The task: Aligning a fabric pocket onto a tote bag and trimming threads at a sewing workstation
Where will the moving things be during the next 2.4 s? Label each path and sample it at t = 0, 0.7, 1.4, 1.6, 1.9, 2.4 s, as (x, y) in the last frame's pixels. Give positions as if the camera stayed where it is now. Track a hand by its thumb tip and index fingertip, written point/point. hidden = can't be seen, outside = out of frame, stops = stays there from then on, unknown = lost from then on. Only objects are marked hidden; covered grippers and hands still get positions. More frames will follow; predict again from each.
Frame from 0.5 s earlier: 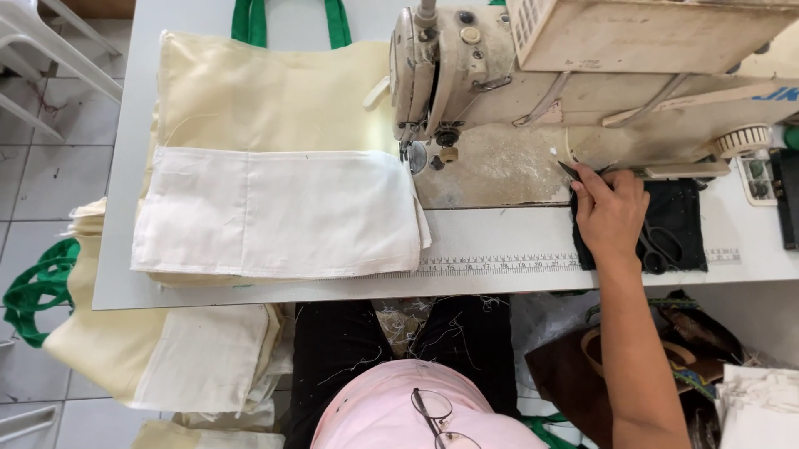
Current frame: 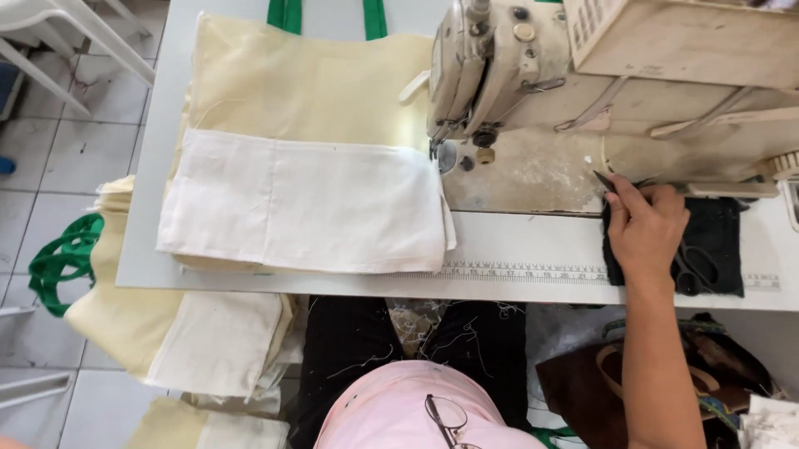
left hand: (340, 217)/(342, 216) (452, 328)/(434, 309) (443, 237)/(443, 242) (441, 240)/(443, 244) (443, 242)/(447, 244) (440, 240)/(439, 234)
right hand: (617, 189)/(618, 176) (618, 192)/(611, 180) (462, 287)/(455, 246) (491, 276)/(485, 274) (448, 216)/(439, 212) (442, 218)/(439, 214)

